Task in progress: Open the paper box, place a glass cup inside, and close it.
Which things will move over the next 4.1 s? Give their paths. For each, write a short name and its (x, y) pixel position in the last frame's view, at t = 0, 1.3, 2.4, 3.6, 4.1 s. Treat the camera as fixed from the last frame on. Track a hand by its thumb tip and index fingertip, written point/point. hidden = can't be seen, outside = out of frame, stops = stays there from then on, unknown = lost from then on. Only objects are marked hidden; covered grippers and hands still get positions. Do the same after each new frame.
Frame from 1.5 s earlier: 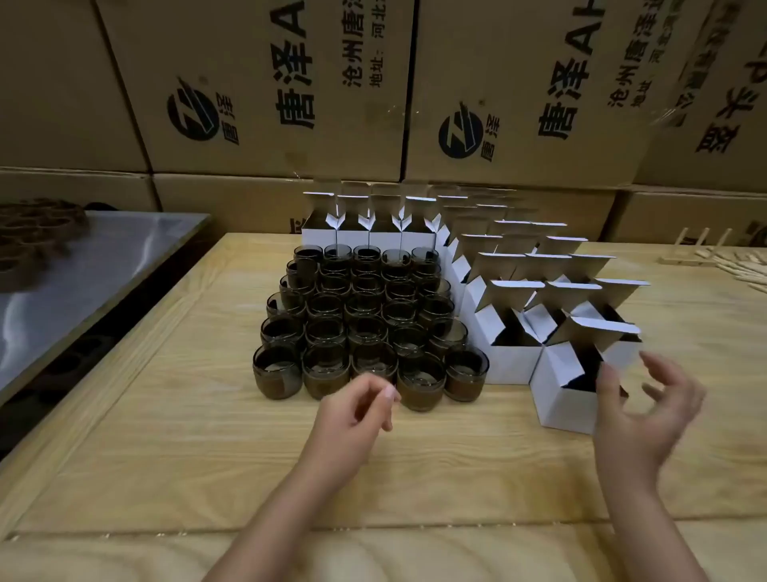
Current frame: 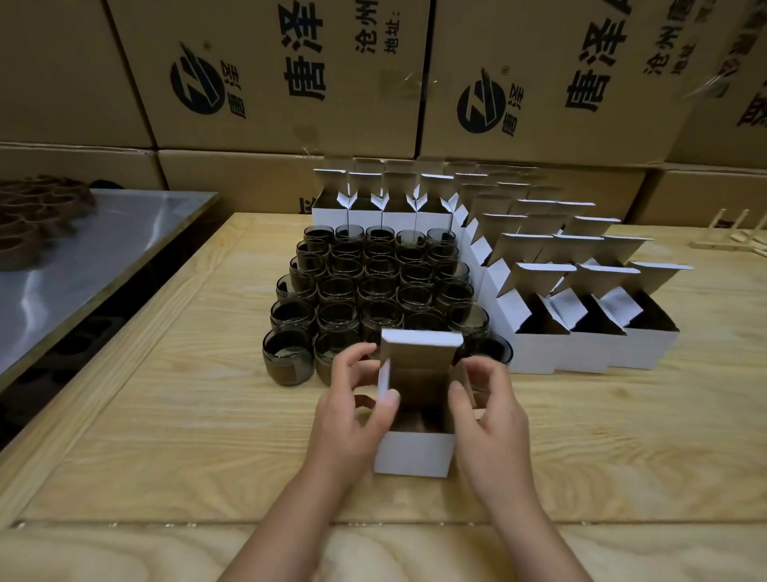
smoked glass cup with brown sleeve: (489, 352) (486, 357) (413, 366) (409, 393) (410, 403)
left hand: (391, 391)/(380, 344) (401, 421)/(385, 343) stops
right hand: (449, 381)/(452, 363) (469, 364)/(483, 360) (424, 371)/(436, 367) (419, 408)/(422, 410) (467, 337)/(444, 320)

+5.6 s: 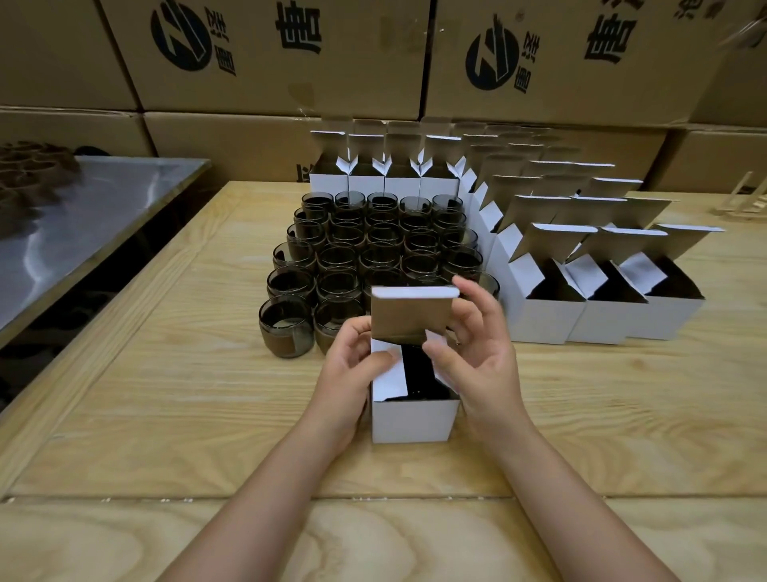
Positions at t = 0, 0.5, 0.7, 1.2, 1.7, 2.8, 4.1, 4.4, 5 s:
white paper box: (413, 391) (411, 391) (410, 392) (408, 392) (389, 394) (224, 215) (206, 190) stops
left hand: (396, 354)/(392, 323) (378, 349)/(389, 344) (380, 356)/(388, 345) (393, 382)/(391, 349) (415, 427)/(393, 388) (206, 245)/(209, 211) (343, 210)/(362, 197) (432, 337)/(445, 326) (445, 342)/(450, 329)
right hand: (422, 338)/(450, 279) (426, 369)/(431, 354) (420, 380)/(423, 368) (425, 382)/(436, 399) (491, 340)/(444, 342) (506, 334)/(487, 313) (469, 322)/(461, 318) (479, 322)/(469, 319) (549, 322)/(551, 293)

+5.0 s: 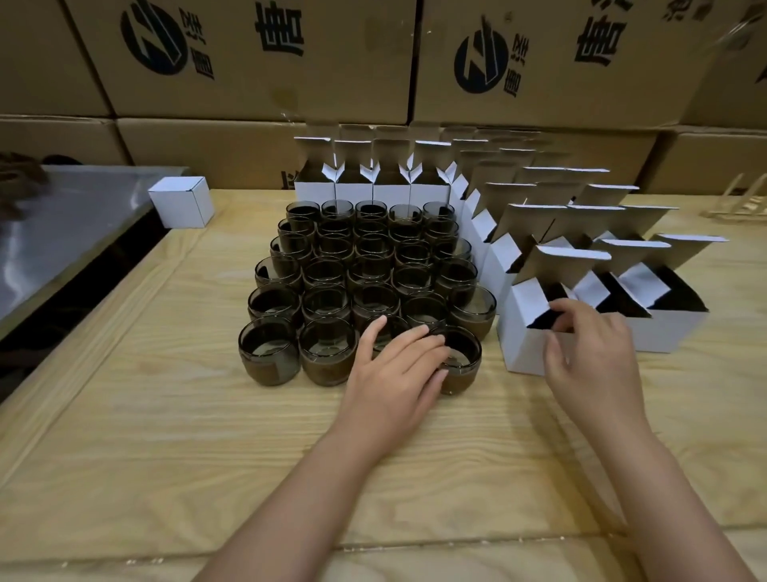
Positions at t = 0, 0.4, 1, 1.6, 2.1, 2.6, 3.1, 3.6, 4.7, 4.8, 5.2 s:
white paper box: (545, 326) (516, 415) (409, 412) (412, 421) (410, 420) (407, 417) (411, 417) stops
smoked glass cup with brown sleeve: (458, 359) (458, 359) (458, 359) hidden hidden (470, 351) (506, 317) (403, 373) (406, 399) stops
left hand: (441, 366)/(445, 350) (436, 367)/(444, 333) (407, 365)/(401, 308) (366, 378)/(357, 337) (355, 391)/(380, 317) (350, 388)/(376, 316) (352, 387)/(377, 314) (354, 383)/(375, 313) (356, 387)/(378, 314) (359, 387)/(379, 313) (359, 381)/(381, 315)
right hand: (549, 341)/(551, 310) (528, 440)/(526, 394) (422, 430)/(403, 403) (478, 374)/(442, 346) (473, 375)/(436, 321) (459, 367)/(464, 368) (515, 313)/(526, 323) (394, 374)/(413, 384) (499, 305)/(476, 301) (509, 314)/(506, 287) (420, 366)/(431, 319)

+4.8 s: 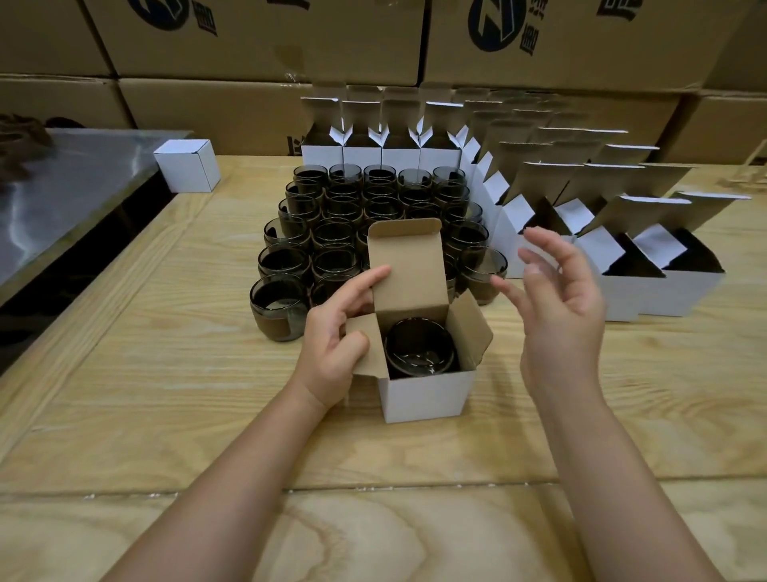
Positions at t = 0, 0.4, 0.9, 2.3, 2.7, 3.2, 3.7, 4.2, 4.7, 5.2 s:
white paper box: (424, 377) (423, 373) (424, 365) (428, 364) (428, 366) (427, 367) (412, 372) (178, 345) (151, 220) (175, 179)
left hand: (371, 337)/(390, 267) (371, 332)/(392, 269) (410, 314)/(416, 284) (422, 356)/(427, 317) (427, 365)/(420, 343) (417, 358)/(424, 349) (452, 390)/(425, 338) (192, 346)/(157, 341) (142, 219)/(131, 209) (160, 212)/(168, 171)
right hand: (523, 266)/(521, 237) (431, 320)/(442, 275) (435, 323)/(431, 290) (442, 356)/(448, 345) (443, 358)/(447, 345) (446, 354)/(435, 358) (436, 350)/(421, 317) (486, 320)/(460, 304) (467, 323)/(451, 293) (457, 336)/(444, 301)

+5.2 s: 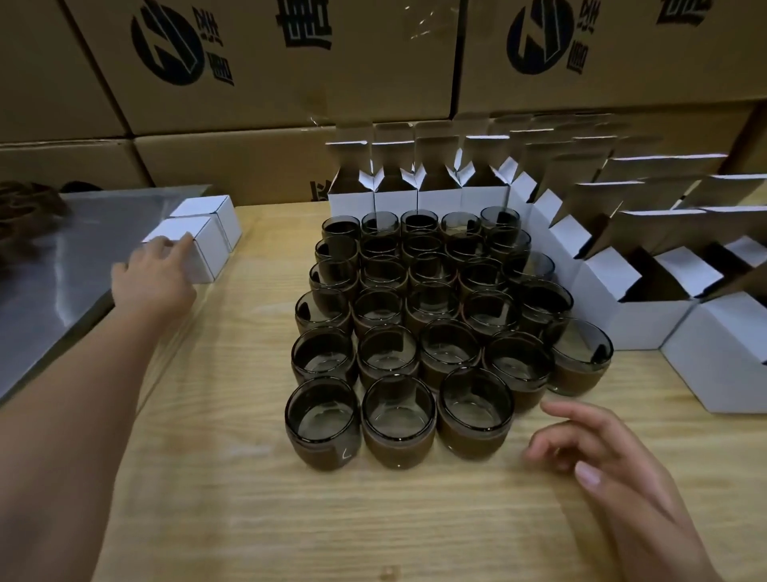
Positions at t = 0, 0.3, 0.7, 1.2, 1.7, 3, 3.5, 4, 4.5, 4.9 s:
white paper box: (726, 354) (726, 354) (726, 354) (726, 354) (738, 345) (561, 506) (553, 492) (543, 507) stops
left hand: (176, 286)/(184, 238) (180, 279)/(175, 244) (343, 295)/(349, 302) (569, 518)/(558, 517) (576, 514)/(564, 511) (536, 500)/(528, 417) (495, 516)/(490, 396) (490, 540)/(514, 403) (562, 576)/(498, 392) (557, 567)/(498, 391)
right hand: (575, 472)/(542, 411) (565, 472)/(539, 416) (553, 467)/(528, 437) (587, 424)/(577, 416) (751, 369)/outside (622, 452)/(620, 423) (670, 476)/(611, 415) (618, 485)/(578, 402) (651, 396)/(640, 344) (552, 358)/(578, 361)

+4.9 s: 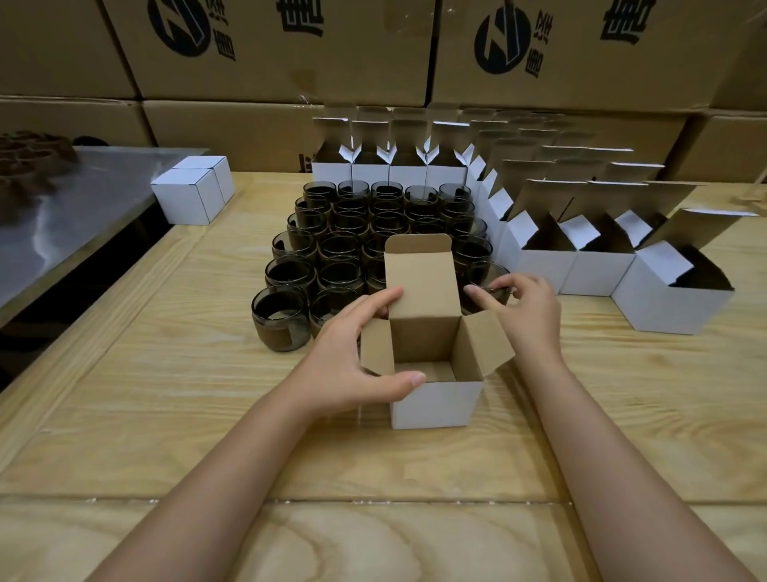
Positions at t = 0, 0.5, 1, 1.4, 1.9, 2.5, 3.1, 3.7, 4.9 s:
smoked glass cup with brown sleeve: (489, 289) (503, 292) (456, 293) (425, 339) (419, 344) (434, 356) (434, 356) (434, 356) hidden
left hand: (419, 375)/(407, 285) (419, 376)/(406, 286) (421, 375)/(406, 287) (423, 377)/(406, 285) (423, 375)/(407, 285) (423, 376)/(404, 285) (422, 376)/(414, 286) (413, 326)/(404, 284) (426, 358)/(418, 324)
right hand: (465, 285)/(485, 290) (489, 279)/(514, 264) (452, 283)/(463, 214) (404, 342)/(405, 275) (394, 351)/(409, 316) (405, 327)/(403, 317) (456, 324)/(450, 287) (446, 335)/(435, 300) (445, 367)/(458, 352)

